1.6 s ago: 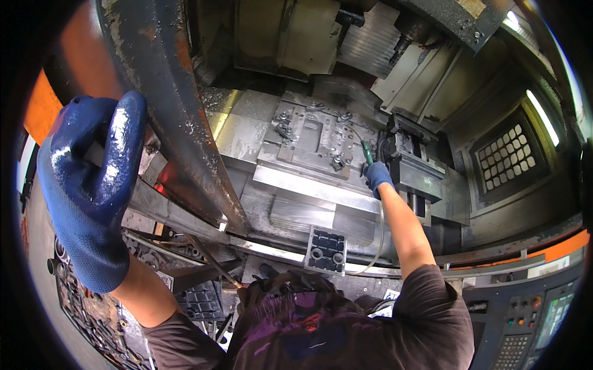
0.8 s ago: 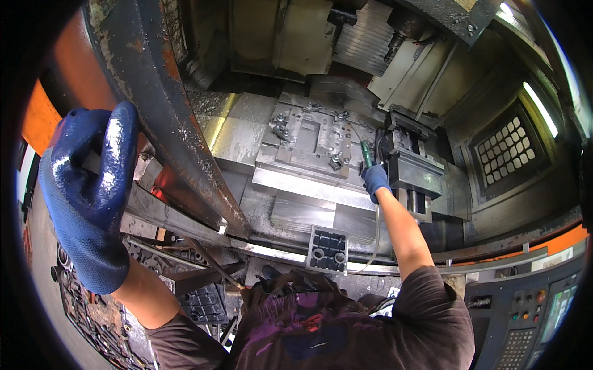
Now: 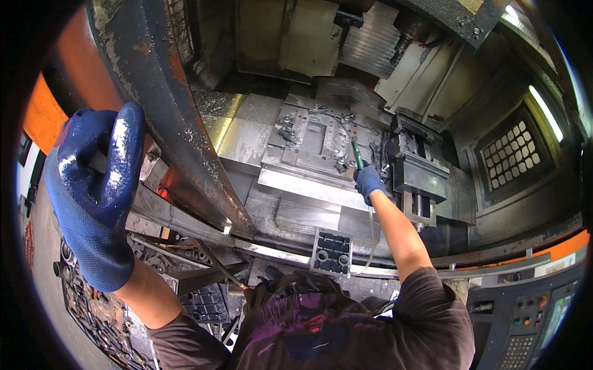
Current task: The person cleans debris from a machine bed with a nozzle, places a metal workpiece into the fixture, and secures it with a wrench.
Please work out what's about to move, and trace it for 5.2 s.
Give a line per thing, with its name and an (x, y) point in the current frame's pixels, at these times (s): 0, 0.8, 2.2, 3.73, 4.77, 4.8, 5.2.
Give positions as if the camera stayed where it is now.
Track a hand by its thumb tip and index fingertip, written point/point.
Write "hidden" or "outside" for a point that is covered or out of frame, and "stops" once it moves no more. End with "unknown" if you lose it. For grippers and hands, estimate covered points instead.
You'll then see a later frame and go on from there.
green air blow gun with long nozzle: (357, 155) (346, 154) (339, 154) (333, 158) stops
right hand: (355, 172)/(356, 166) (339, 166)/(344, 168) (338, 170)/(339, 167) (331, 172)/(332, 168) (334, 175)/(335, 172) stops

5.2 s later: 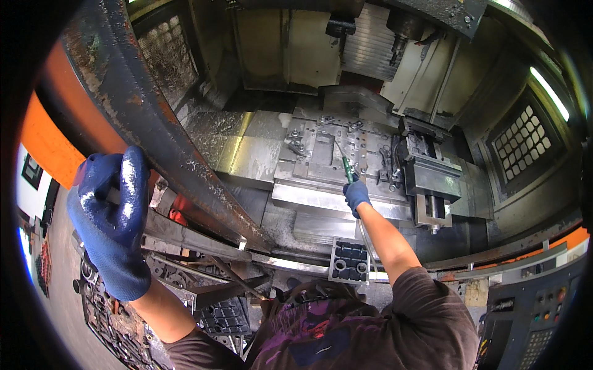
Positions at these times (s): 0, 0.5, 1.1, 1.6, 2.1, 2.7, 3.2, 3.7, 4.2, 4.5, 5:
green air blow gun with long nozzle: (347, 169) (344, 170) (340, 173) (339, 171) (341, 178) (350, 198) (348, 199) (346, 199) (350, 194) stops
right hand: (345, 186)/(347, 184) (342, 187)/(345, 179) (340, 187)/(341, 182) (340, 187)/(341, 179) (341, 194)/(341, 191) (349, 216)/(348, 209) (347, 217)/(345, 209) (346, 217)/(345, 209) (349, 212)/(347, 204) stops

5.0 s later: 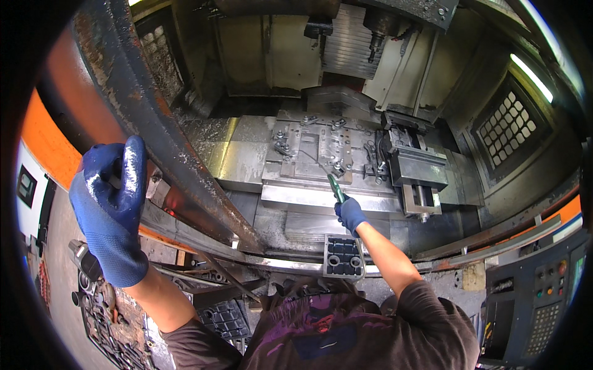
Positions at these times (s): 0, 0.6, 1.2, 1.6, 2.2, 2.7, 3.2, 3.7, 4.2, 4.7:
green air blow gun with long nozzle: (335, 188) (331, 185) (394, 185) (384, 176) (391, 174) (382, 170) (385, 171) (382, 163) (369, 156) (355, 154)
left hand: (132, 145)/(129, 154) (132, 153)/(129, 155) (120, 157)/(121, 162) (105, 157)/(108, 161) (110, 175)/(115, 157) (119, 172)/(123, 157) (120, 171)/(126, 156) (120, 170)/(127, 157) (117, 169)/(127, 162) (119, 164)/(128, 164)
right hand: (335, 206)/(333, 197) (332, 202)/(332, 198) (394, 203)/(395, 202) (387, 192)/(389, 195) (396, 191)/(395, 196) (388, 186)/(388, 192) (390, 187)/(391, 192) (385, 179)/(388, 184) (371, 174)/(373, 177) (357, 170)/(357, 167)

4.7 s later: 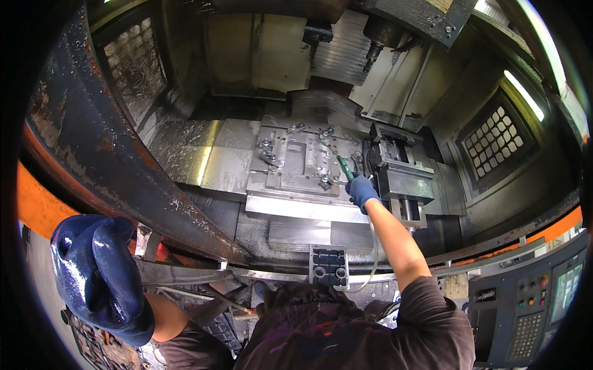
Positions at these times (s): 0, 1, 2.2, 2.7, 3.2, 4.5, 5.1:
green air blow gun with long nozzle: (346, 169) (325, 184) (385, 297) (398, 313) (381, 312) (374, 307) (371, 303)
right hand: (346, 186)/(346, 182) (330, 200)/(327, 194) (393, 307)/(393, 304) (399, 327)/(397, 325) (383, 324)/(383, 322) (377, 318)/(376, 317) (368, 315)/(370, 312)

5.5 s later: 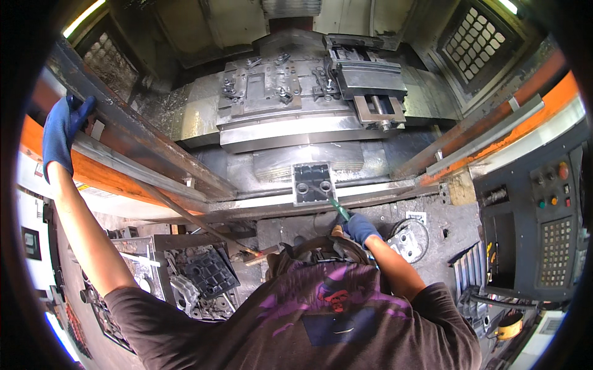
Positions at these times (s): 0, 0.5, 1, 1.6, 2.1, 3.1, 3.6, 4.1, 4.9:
green air blow gun with long nozzle: (340, 210) (358, 204) (356, 197) (337, 195) (332, 188) (325, 180) (325, 190) (326, 191) (367, 228)
right hand: (345, 224)/(348, 222) (362, 217)/(365, 217) (359, 209)/(360, 210) (344, 207)/(346, 207) (335, 200)/(340, 202) (330, 195)/(334, 196) (333, 204)/(337, 204) (333, 203)/(336, 204) (373, 239)/(374, 237)

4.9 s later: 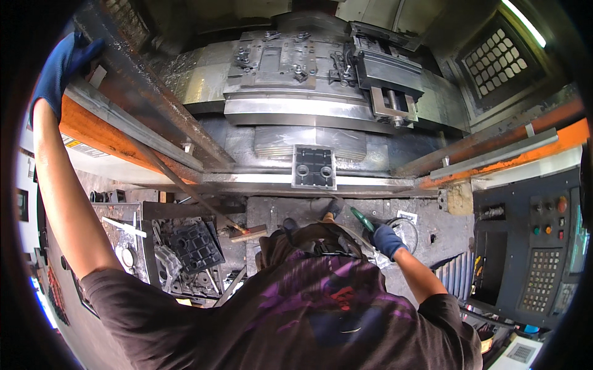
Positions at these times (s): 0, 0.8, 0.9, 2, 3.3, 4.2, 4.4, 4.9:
green air blow gun with long nozzle: (363, 220) (372, 221) (373, 221) (373, 206) (337, 183) (360, 179) (344, 190) (395, 214)
left hand: (98, 38)/(88, 60) (94, 39)/(85, 57) (94, 40)/(85, 56) (101, 35)/(91, 54) (101, 40)/(90, 53) (102, 38)/(88, 56) (98, 41)/(85, 62) (96, 43)/(80, 69)
right hand: (368, 232)/(369, 230) (378, 234)/(380, 235) (378, 234)/(380, 234) (379, 220)/(379, 217) (343, 200)/(346, 200) (361, 196)/(361, 199) (351, 205)/(351, 203) (394, 233)/(394, 234)

